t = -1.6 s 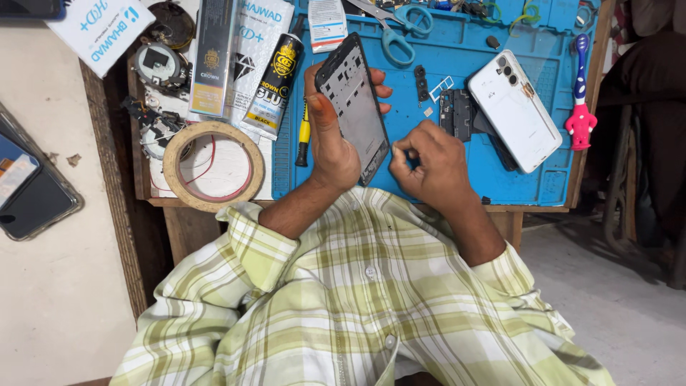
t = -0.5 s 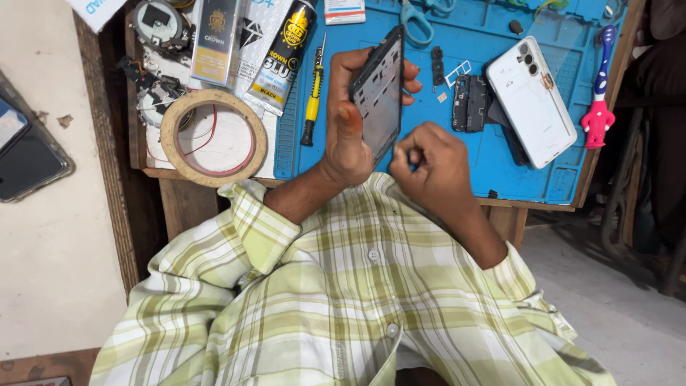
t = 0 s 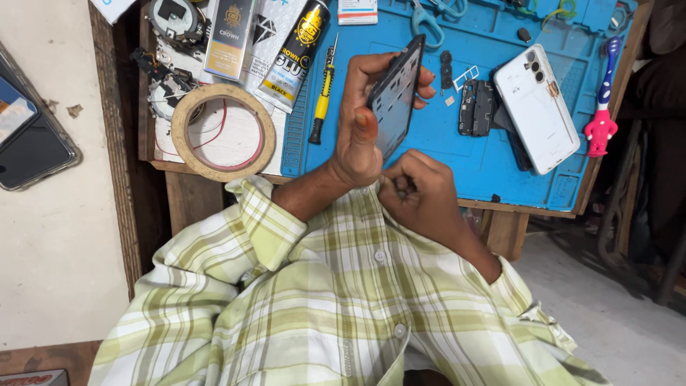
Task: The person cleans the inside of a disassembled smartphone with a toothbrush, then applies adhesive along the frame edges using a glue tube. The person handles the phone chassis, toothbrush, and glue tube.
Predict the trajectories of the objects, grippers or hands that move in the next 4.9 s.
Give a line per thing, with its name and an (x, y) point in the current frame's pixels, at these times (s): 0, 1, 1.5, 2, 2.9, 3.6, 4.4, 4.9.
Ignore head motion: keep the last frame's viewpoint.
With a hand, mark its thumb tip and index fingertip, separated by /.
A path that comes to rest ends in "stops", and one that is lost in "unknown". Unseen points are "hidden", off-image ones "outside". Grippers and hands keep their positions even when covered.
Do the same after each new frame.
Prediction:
disassembled phone chassis: (394, 99) (372, 87) (372, 85) (369, 81) (383, 91) (379, 90) (372, 79) (408, 109)
left hand: (362, 119)/(399, 62) (325, 65)/(376, 38) (324, 62)/(380, 32) (318, 44)/(383, 31) (346, 92)/(383, 59) (336, 85)/(377, 52) (316, 37)/(393, 34) (394, 56)/(448, 74)
right hand: (385, 181)/(393, 180) (418, 139)/(420, 133) (412, 141)/(416, 136) (413, 132)/(415, 127) (406, 148)/(414, 148) (401, 152)/(411, 156) (451, 161)/(456, 157) (380, 179)/(378, 174)

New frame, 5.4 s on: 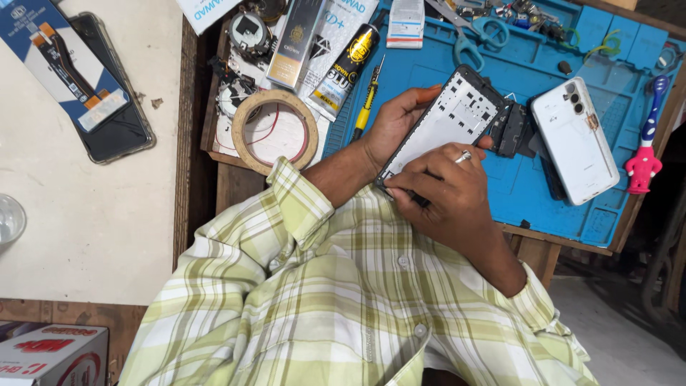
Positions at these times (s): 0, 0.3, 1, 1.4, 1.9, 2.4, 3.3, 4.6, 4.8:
disassembled phone chassis: (442, 130) (441, 130) (436, 141) (437, 134) (431, 154) (437, 139) (418, 99) (439, 167) (442, 166)
left hand: (433, 86)/(482, 103) (432, 88)/(478, 102) (423, 99)/(461, 115) (424, 95)/(467, 115) (415, 79)/(479, 120) (421, 76)/(481, 96) (406, 93)/(416, 47) (424, 135)/(452, 169) (428, 132)/(455, 168)
right hand: (395, 191)/(393, 184) (396, 176)/(398, 171) (444, 131)/(452, 126) (401, 179)/(402, 176) (477, 94)/(487, 86) (523, 96)/(531, 87) (476, 132)/(472, 127) (517, 134)/(518, 125) (516, 127)/(520, 118)

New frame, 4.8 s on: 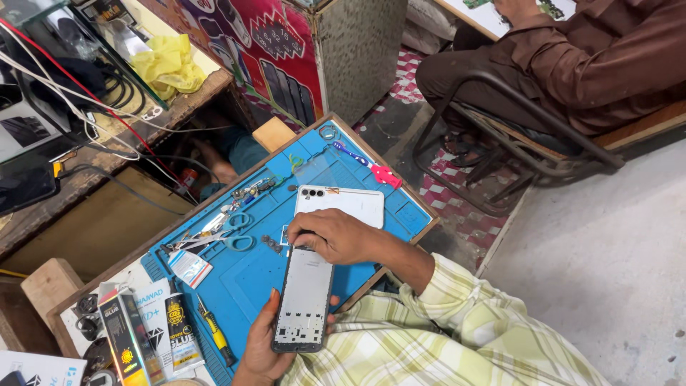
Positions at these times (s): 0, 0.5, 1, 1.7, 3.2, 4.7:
disassembled phone chassis: (307, 292) (301, 275) (297, 274) (302, 276) (301, 260) (246, 272)
left hand: (273, 290)/(316, 281) (270, 277)/(313, 262) (268, 273)/(313, 258) (271, 275)/(317, 261) (276, 271)/(308, 264) (216, 293)/(255, 255)
right hand: (296, 243)/(293, 237) (298, 224)/(296, 216) (291, 224)/(287, 217) (291, 226)/(291, 220) (285, 336)/(280, 334) (346, 148)/(338, 144)

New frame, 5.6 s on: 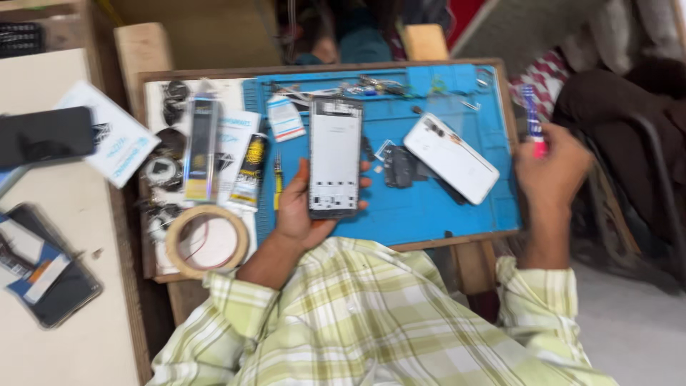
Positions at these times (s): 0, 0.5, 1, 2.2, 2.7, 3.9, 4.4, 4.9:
disassembled phone chassis: (336, 157) (354, 168) (360, 176) (358, 176) (348, 167) (353, 169) (347, 160) (352, 165)
pink and blue toothbrush: (536, 131) (386, 142) (398, 139) (403, 131) (411, 177) (449, 116) (416, 140) (413, 128)
left hand: (298, 156)/(347, 146) (318, 160)/(370, 160) (326, 162)/(374, 165) (323, 164)/(376, 169) (305, 157)/(363, 155) (314, 164)/(368, 162) (348, 194)/(357, 146) (361, 205)/(366, 149)
right hand: (531, 140)/(540, 125) (381, 145)/(384, 127) (394, 145)/(399, 129) (404, 139)/(406, 123) (410, 177)/(414, 167) (445, 120)/(454, 113) (419, 146)/(424, 134) (408, 136)/(412, 126)

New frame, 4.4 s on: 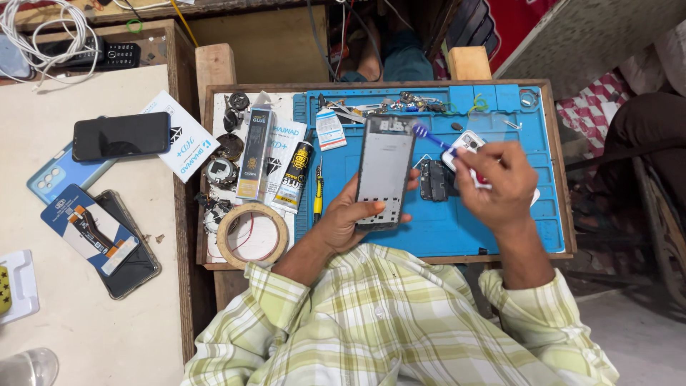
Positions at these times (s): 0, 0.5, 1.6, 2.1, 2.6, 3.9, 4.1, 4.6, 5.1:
disassembled phone chassis: (385, 172) (390, 177) (332, 138) (331, 140) (347, 148) (320, 137) (334, 143) (328, 142) (340, 149)
pink and blue toothbrush: (453, 154) (446, 140) (413, 208) (380, 237) (471, 186) (413, 209) (410, 201) (405, 198) (423, 174)
left hand: (384, 204)/(395, 159) (396, 215)/(404, 162) (353, 167)/(349, 118) (350, 166)/(347, 116) (364, 180)/(363, 128) (297, 167)/(337, 121) (314, 186)/(347, 126) (307, 177)/(342, 126) (316, 178)/(359, 131)
right hand: (457, 163)/(462, 151) (446, 152)/(451, 142) (410, 216)/(415, 208) (387, 240)/(388, 228) (478, 193)/(479, 184) (424, 219)/(418, 201) (418, 211)/(414, 195) (411, 210)/(410, 192) (414, 194)/(414, 181)

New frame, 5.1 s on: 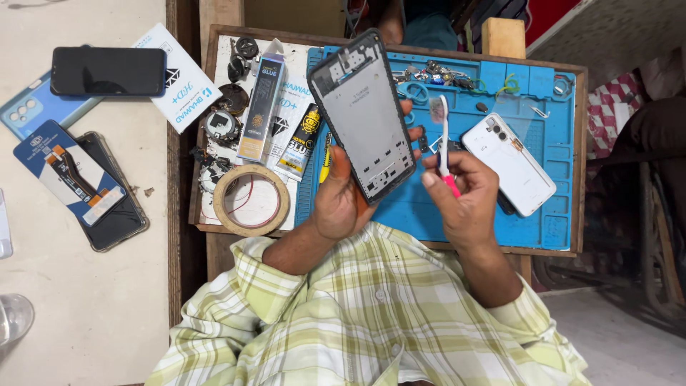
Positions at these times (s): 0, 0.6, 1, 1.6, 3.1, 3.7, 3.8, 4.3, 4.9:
disassembled phone chassis: (361, 116) (383, 131) (362, 117) (418, 146) (461, 192) (440, 198) (439, 196) (414, 167) (392, 168)
pink and blue toothbrush: (445, 155) (428, 159) (448, 176) (416, 211) stops
left hand: (331, 145)/(383, 98) (360, 171)/(396, 138) (334, 142)/(382, 99) (381, 142)/(430, 148) (399, 203)/(406, 190) (399, 205)/(401, 186) (396, 196)/(397, 167) (380, 141)/(391, 114) (360, 135)/(393, 112)
right hand: (427, 175)/(430, 162) (426, 171)/(430, 162) (454, 182)/(452, 162) (461, 174)/(470, 155) (487, 199)/(487, 197) (460, 195)/(465, 189) (459, 197)/(469, 189) (430, 184)/(426, 173) (440, 156)/(447, 154)

